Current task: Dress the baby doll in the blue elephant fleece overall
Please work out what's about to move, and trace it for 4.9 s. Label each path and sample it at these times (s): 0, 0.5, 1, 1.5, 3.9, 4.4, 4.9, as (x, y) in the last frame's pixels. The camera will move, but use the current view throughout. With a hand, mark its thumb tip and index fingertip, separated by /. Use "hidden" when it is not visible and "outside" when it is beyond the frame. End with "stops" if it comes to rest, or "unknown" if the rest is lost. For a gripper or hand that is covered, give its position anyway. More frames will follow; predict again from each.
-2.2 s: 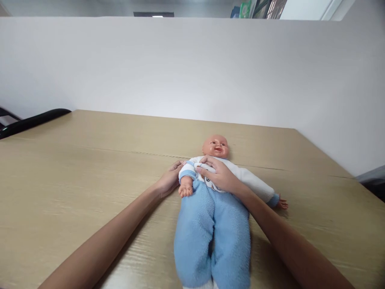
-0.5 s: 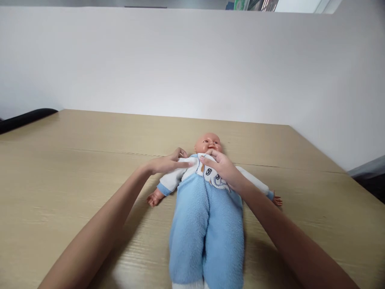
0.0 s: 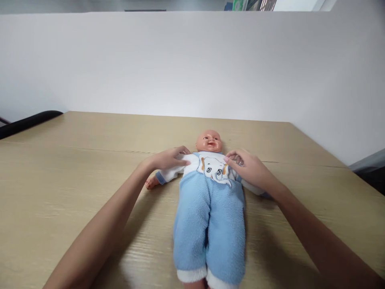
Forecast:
left hand: (189, 163)/(190, 156) (238, 170)/(233, 164) (244, 174)/(244, 169) (241, 172)/(239, 168) (222, 157)/(224, 153) (222, 159)/(226, 155) (228, 160)/(226, 155)
right hand: (227, 160)/(227, 159) (259, 194)/(261, 176) (243, 165)/(246, 151) (238, 179)/(234, 168) unknown

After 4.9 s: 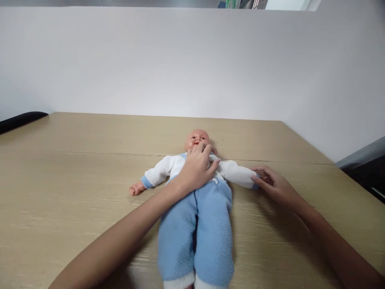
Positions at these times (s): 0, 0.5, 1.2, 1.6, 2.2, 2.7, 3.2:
left hand: (218, 160)/(217, 155) (174, 180)/(173, 181) (174, 175)/(174, 181) (171, 174)/(169, 180) (172, 174)/(169, 178) (173, 176)/(173, 180) (171, 172)/(173, 170)
right hand: (253, 176)/(251, 172) (225, 187)/(223, 183) (221, 182)/(223, 186) (222, 183)/(225, 187) (228, 179)/(230, 185) (237, 182)/(246, 164) (247, 189)/(250, 164)

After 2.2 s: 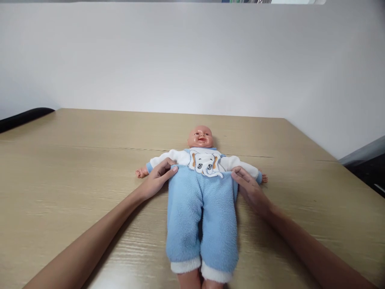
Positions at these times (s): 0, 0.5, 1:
left hand: (177, 167)/(175, 172) (178, 169)/(178, 174) (176, 166)/(178, 165)
right hand: (232, 173)/(234, 179) (241, 177)/(249, 160) (250, 183)/(254, 159)

